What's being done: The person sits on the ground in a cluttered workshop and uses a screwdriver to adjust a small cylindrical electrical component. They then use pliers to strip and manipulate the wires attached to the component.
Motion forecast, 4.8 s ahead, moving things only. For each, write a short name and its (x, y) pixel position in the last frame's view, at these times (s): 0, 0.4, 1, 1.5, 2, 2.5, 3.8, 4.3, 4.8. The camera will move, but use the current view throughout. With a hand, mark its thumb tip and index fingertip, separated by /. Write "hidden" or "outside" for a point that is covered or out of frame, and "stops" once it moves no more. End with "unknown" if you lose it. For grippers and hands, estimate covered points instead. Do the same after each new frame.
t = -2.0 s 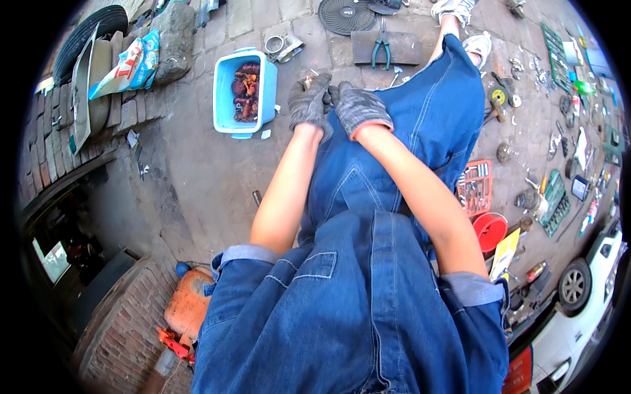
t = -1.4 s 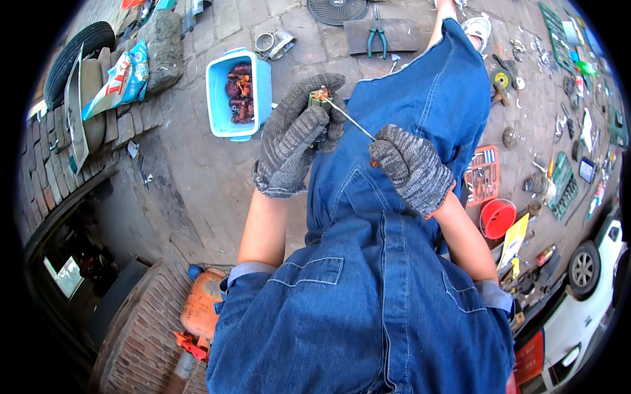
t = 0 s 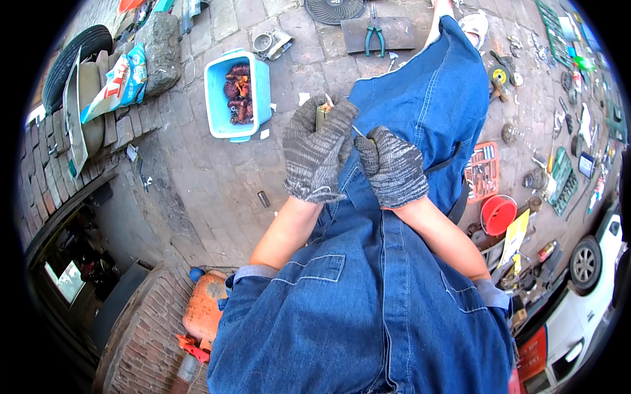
small cylindrical motor armature with copper windings: (323, 114) (324, 129) (326, 140) (329, 133) (333, 143) (332, 138) (339, 145) (309, 141) (375, 137)
black and yellow screwdriver: (361, 135) (372, 146) (375, 172) (367, 157) (388, 109) (378, 149) (392, 145) (420, 168) (440, 150)
left hand: (349, 109)/(344, 106) (272, 109)/(341, 103) (372, 159)/(342, 114) (358, 134)/(345, 120) (324, 131)/(344, 114) (262, 122)/(346, 105) (304, 126)/(358, 111) (293, 104)/(318, 94) (381, 107)/(391, 107)
right hand: (361, 143)/(368, 145) (386, 177)/(375, 165) (384, 195)/(378, 178) (360, 170)/(369, 169) (382, 145)/(376, 141) (387, 179)/(381, 177) (387, 178)/(385, 170) (416, 182)/(425, 170) (433, 177)/(437, 169)

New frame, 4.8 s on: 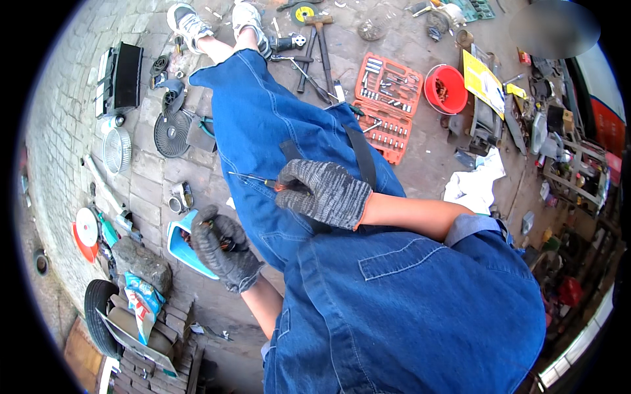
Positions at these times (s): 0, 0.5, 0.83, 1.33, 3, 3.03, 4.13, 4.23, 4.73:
small cylindrical motor armature with copper windings: (221, 237) (259, 182) (255, 187) (246, 199) (255, 227) (256, 231) (198, 280) (201, 278) (204, 263)
black and yellow screwdriver: (264, 181) (286, 181) stops
green-handled needle-nose pliers: (202, 123) (202, 123) (202, 123) (202, 123) (279, 109) (279, 111) (312, 136) (316, 152) (310, 212)
left hand: (200, 226)/(210, 209) (273, 173)/(264, 168) (265, 184)/(263, 176) (256, 194)/(254, 192) (272, 231)/(262, 214) (277, 235)/(268, 217) (214, 288)/(183, 254) (215, 288)/(188, 253) (193, 262)/(192, 243)
right hand: (284, 201)/(287, 187) (440, 38)/(433, 46) (447, 38)/(440, 36) (374, 40)/(368, 48) (238, 202)/(221, 198) (243, 205)/(224, 200) (280, 235)/(273, 210) (284, 248)/(277, 221) (304, 288)/(286, 270)

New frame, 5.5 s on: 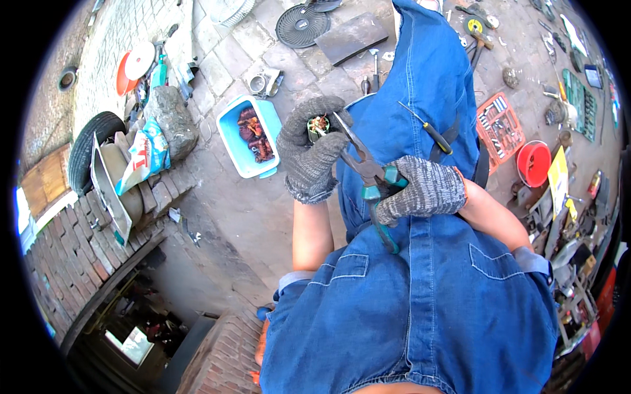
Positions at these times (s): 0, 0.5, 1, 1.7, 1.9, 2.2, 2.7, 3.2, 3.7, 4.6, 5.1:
small cylindrical motor armature with copper windings: (318, 128) (328, 132) (310, 122) (313, 128) (314, 129) (315, 132) (321, 139) (325, 149) (333, 131) (340, 146) (334, 142)
green-handled needle-nose pliers: (377, 179) (376, 185) (365, 179) (372, 182) (371, 181) (375, 183) (381, 184) (382, 193) (384, 188) (376, 155) (397, 155)
left hand: (349, 140)/(329, 103) (350, 148)/(340, 113) (336, 127)/(326, 111) (340, 143)/(325, 109) (348, 144)/(329, 110) (345, 149)/(331, 117) (350, 154)/(336, 129) (355, 162)/(344, 141) (357, 137)/(346, 120) (326, 122)/(329, 127) (358, 134)/(348, 129)
right hand: (386, 217)/(374, 207) (383, 224)/(377, 211) (373, 215)/(362, 200) (378, 206)/(370, 197) (379, 206)/(373, 199) (385, 203)/(379, 201) (382, 232)/(382, 208) (385, 225)/(378, 223) (380, 228)/(372, 219) (395, 187)/(396, 154) (409, 168)/(405, 146)

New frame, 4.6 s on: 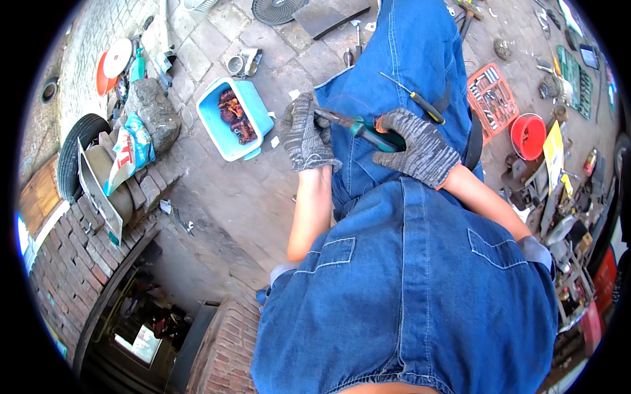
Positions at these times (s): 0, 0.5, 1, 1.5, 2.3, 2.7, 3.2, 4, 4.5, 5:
small cylindrical motor armature with copper windings: (320, 120) (311, 116) (304, 113) (305, 116) (309, 113) (313, 114) (315, 108) (312, 99) (321, 92) (327, 81)
green-handled needle-nose pliers: (359, 127) (382, 127) (393, 143) (388, 150) (386, 150) (388, 157) (386, 162) (384, 148) (386, 145) (386, 141)
left hand: (304, 96)/(308, 101) (337, 106)/(326, 101) (333, 123)/(317, 95) (334, 132)/(318, 94) (340, 120)/(330, 95) (334, 117)/(333, 101) (349, 127)/(341, 102) (341, 114)/(336, 100) (352, 109)/(346, 83) (351, 67)/(335, 57)
right hand: (381, 160)/(382, 126) (396, 140)/(391, 117) (419, 164)/(396, 130) (414, 176)/(387, 153) (408, 169)/(387, 142) (414, 200)/(388, 172) (413, 202)/(383, 203) (405, 178)/(383, 191) (392, 164)/(391, 182) (386, 166)/(382, 179)

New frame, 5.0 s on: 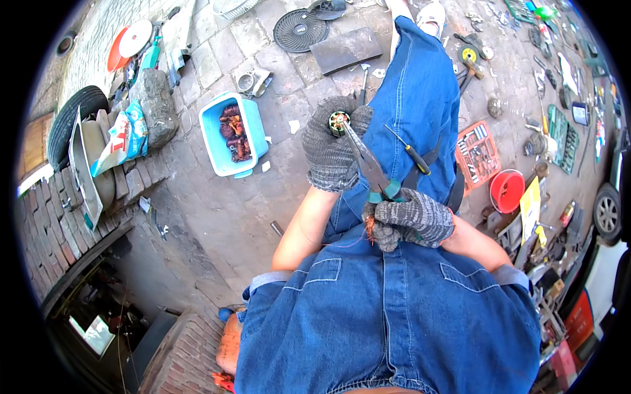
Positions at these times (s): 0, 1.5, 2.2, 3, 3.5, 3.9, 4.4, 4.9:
small cylindrical motor armature with copper windings: (339, 123) (339, 163) (357, 137) (357, 113) (353, 119) (350, 113) (358, 104) (358, 114)
green-handled needle-nose pliers: (382, 186) (381, 220) (385, 200) (391, 179) (385, 187) (387, 170) (385, 168) (386, 185)
left hand: (363, 114)/(351, 103) (357, 182)/(366, 167) (373, 151)/(373, 124) (376, 128)/(375, 100) (372, 134)/(372, 108) (372, 124)/(372, 107) (378, 108)/(371, 97) (387, 110)/(385, 95)
right hand: (378, 209)/(372, 220) (408, 231)/(376, 239) (404, 218)/(364, 237) (400, 193)/(376, 214) (398, 208)/(371, 225) (397, 189)/(381, 205) (389, 190)/(375, 202) (383, 207)/(369, 211)

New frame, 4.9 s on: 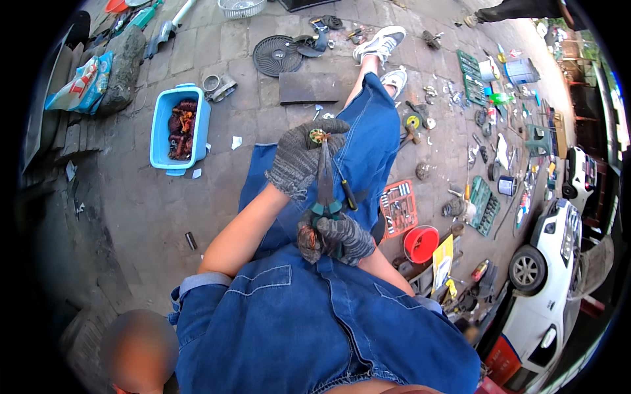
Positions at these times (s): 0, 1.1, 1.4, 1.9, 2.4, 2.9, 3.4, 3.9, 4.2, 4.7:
small cylindrical motor armature with copper windings: (317, 138) (236, 122) (218, 127) (208, 135) (203, 133) (209, 137) (206, 138) (215, 149) (219, 149) (231, 150)
green-handled needle-nose pliers: (326, 203) (313, 169) (276, 151) (262, 164) (270, 162) (262, 165) (290, 175) (284, 190) (286, 185) (285, 175)
left hand: (343, 141)/(344, 128) (249, 127)/(239, 119) (236, 130)/(223, 130) (225, 137)/(217, 134) (223, 131)/(215, 131) (226, 135)/(218, 127) (234, 140)/(235, 124) (251, 162)/(245, 126) (250, 158)/(243, 127) (257, 156)/(250, 131)
right hand: (321, 221)/(305, 226) (299, 191)/(292, 180) (277, 169)/(289, 158) (258, 175)/(272, 159) (271, 177)/(283, 167) (264, 184)/(276, 170) (275, 199)/(273, 181) (277, 210)/(278, 188) (282, 197)/(283, 172) (289, 185)/(290, 159)

